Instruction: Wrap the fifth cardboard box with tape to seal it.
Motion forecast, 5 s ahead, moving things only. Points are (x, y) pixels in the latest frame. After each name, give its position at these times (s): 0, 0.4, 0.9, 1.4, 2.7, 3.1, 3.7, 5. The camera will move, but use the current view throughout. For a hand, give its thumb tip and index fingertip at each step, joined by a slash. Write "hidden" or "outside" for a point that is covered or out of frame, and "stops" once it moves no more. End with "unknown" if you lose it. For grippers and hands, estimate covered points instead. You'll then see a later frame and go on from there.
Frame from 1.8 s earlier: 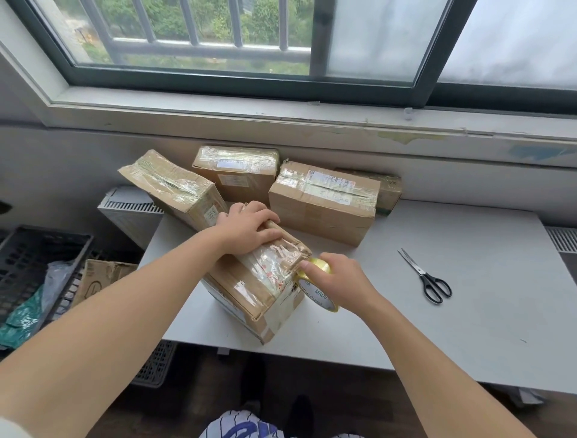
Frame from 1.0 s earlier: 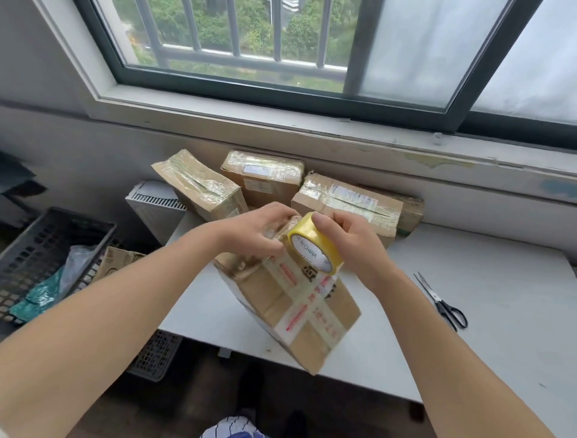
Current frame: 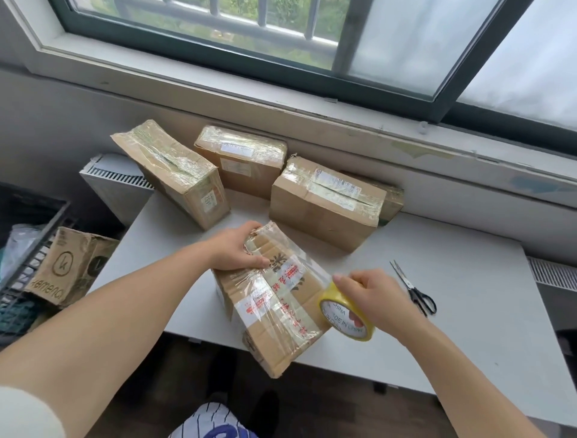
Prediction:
cardboard box with red-printed tape: (273, 300) (270, 301) (274, 300) (274, 300) (262, 281) (306, 316) (280, 270) (281, 265)
yellow roll of packing tape: (345, 313) (347, 330) (348, 364) (342, 350) (345, 351) (353, 282) (287, 207) (348, 269)
left hand: (269, 264)/(260, 226) (270, 265)/(262, 229) (270, 264)/(262, 231) (270, 264)/(263, 234) (318, 333)/(333, 300) (315, 278)/(324, 245) (278, 234)/(278, 192) (275, 235)/(281, 201)
right hand: (333, 272)/(349, 301) (335, 293)/(348, 325) (334, 326)/(352, 357) (335, 329)/(349, 355) (337, 322)/(347, 348) (363, 257)/(354, 267) (282, 166)/(298, 201) (333, 243)/(347, 261)

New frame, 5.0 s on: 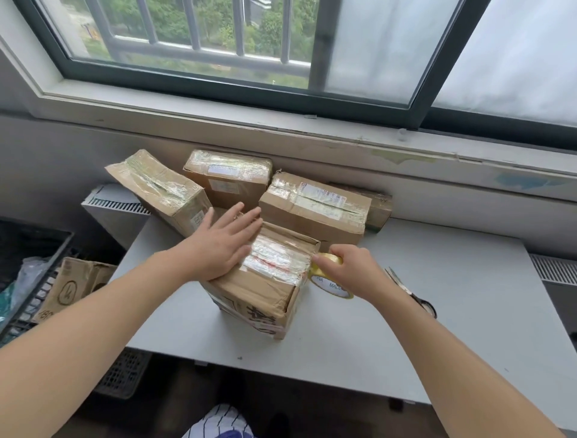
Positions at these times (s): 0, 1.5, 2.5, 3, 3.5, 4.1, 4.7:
cardboard box with red-printed tape: (263, 278) (277, 287) (308, 289) (280, 294) (280, 297) (282, 298) (277, 293)
yellow roll of packing tape: (331, 277) (328, 246) (276, 241) (368, 255) (365, 278) (360, 277) (359, 279)
left hand: (254, 249)/(261, 215) (284, 250)/(287, 214) (282, 279)/(260, 246) (255, 282)/(247, 252) (255, 284)/(248, 255) (257, 254)/(253, 260) (344, 275)/(335, 248)
right hand: (313, 253)/(331, 269) (325, 208)/(349, 236) (250, 219)/(271, 223) (339, 240)/(372, 241) (338, 265)/(366, 272) (338, 264)/(360, 274) (338, 265)/(363, 276)

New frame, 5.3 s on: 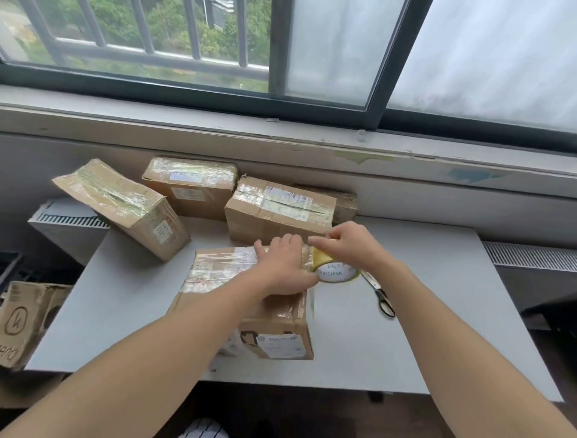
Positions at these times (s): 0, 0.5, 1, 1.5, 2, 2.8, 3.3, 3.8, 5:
cardboard box with red-printed tape: (252, 303) (257, 296) (232, 301) (231, 301) (230, 305) (223, 310) (211, 309) (205, 260) (207, 234)
yellow roll of packing tape: (334, 263) (239, 234) (318, 255) (302, 269) (301, 273) (298, 282) (293, 284) (246, 315) (246, 280)
left hand: (317, 273)/(301, 250) (252, 259)/(236, 224) (211, 273)/(198, 249) (213, 280)/(207, 224) (265, 299)/(269, 253) (244, 301)/(259, 266) (279, 319)/(269, 260) (214, 292)/(227, 253) (240, 263)/(229, 257)
right hand: (308, 240)/(338, 253) (208, 217)/(233, 229) (285, 242)/(322, 242) (276, 255)/(310, 259) (275, 256)/(306, 265) (271, 264)/(303, 273) (269, 263)/(296, 278) (246, 305)/(244, 313) (381, 300)/(380, 298)

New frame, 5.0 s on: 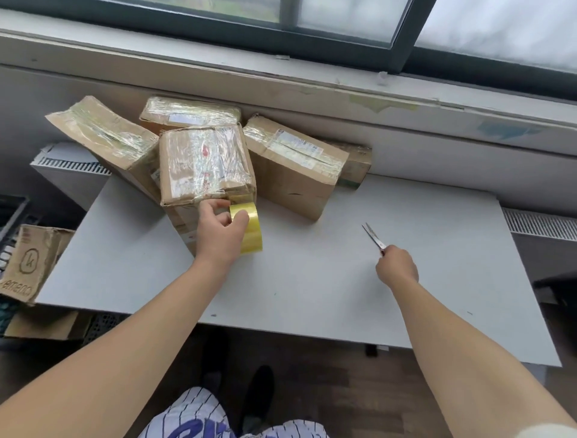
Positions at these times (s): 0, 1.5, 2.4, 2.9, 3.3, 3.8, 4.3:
yellow roll of packing tape: (246, 228) (242, 231) (228, 244) (218, 242) (210, 246) (204, 247) (188, 252)
black-handled scissors: (382, 247) (339, 264) (273, 224) (282, 229) (260, 222) (249, 225) (232, 232)
left hand: (241, 210)/(230, 203) (237, 214)/(231, 205) (236, 215)/(235, 225) (225, 212)/(226, 217) (211, 217)/(206, 219) (205, 221)/(205, 221) (193, 222)/(198, 222)
right hand: (387, 260)/(386, 259) (348, 275)/(352, 279) (283, 240)/(292, 247) (296, 237)/(315, 243) (285, 229)/(303, 237) (275, 233)/(288, 243) (263, 237)/(277, 250)

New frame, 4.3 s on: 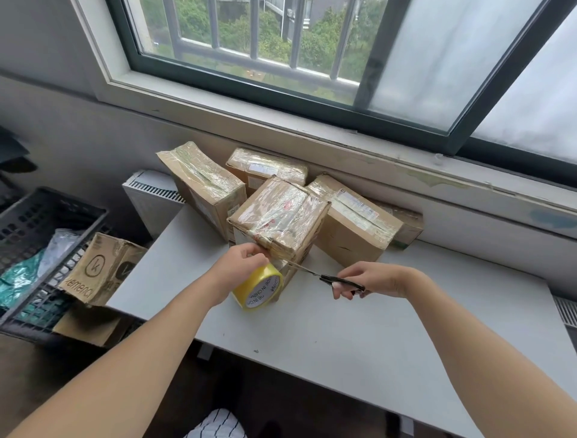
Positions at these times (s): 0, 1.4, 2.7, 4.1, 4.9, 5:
cardboard box with red-printed tape: (277, 228) (277, 228) (277, 228) (270, 233) (248, 275) (251, 275)
yellow roll of packing tape: (258, 285) (251, 285) (242, 302) (175, 269) (140, 276) (140, 274)
black-handled scissors: (323, 277) (311, 280) (309, 308) (259, 298) stops
left hand: (268, 259)/(269, 260) (261, 257)/(259, 266) (259, 277)/(262, 282) (206, 252)/(206, 260) (173, 264)/(171, 272) (173, 261)/(171, 270)
right hand: (329, 284)/(337, 298) (317, 288)/(321, 308) (313, 322)/(331, 325) (316, 223)/(315, 209) (180, 276)/(214, 223) (180, 284)/(203, 234)

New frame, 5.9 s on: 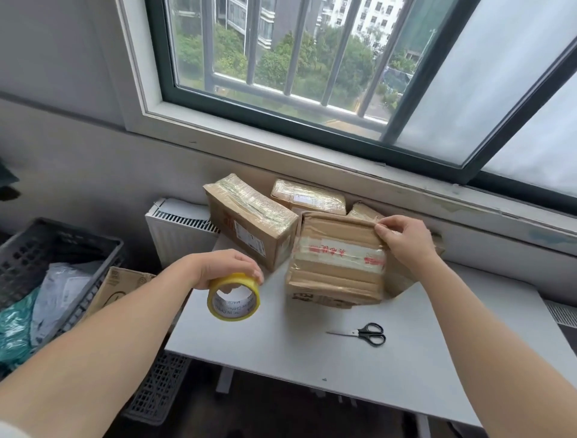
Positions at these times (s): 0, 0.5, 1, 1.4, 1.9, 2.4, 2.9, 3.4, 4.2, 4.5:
cardboard box with red-printed tape: (338, 260) (304, 281) (302, 284) (302, 284) (302, 284) (302, 284) (347, 302) (392, 313) (406, 320) (406, 320)
yellow roll of packing tape: (234, 296) (245, 269) (322, 201) (341, 238) (339, 255) (338, 256) (398, 268) (471, 319) (512, 313) (493, 296)
left hand: (258, 275)/(261, 285) (267, 243)/(271, 251) (313, 174)/(321, 176) (295, 177)/(304, 181) (295, 209)/(298, 206) (292, 209)/(294, 209) (364, 218)/(366, 219) (425, 285)/(428, 288) (433, 293)/(432, 290) (416, 287)/(413, 286)
right hand: (374, 228)/(374, 227) (355, 250)/(358, 251) (309, 215)/(317, 213) (336, 206)/(358, 233) (327, 252)/(348, 250) (339, 255)/(352, 263) (395, 273)/(399, 271) (471, 325)/(478, 319) (508, 318)/(533, 314) (491, 299)/(506, 294)

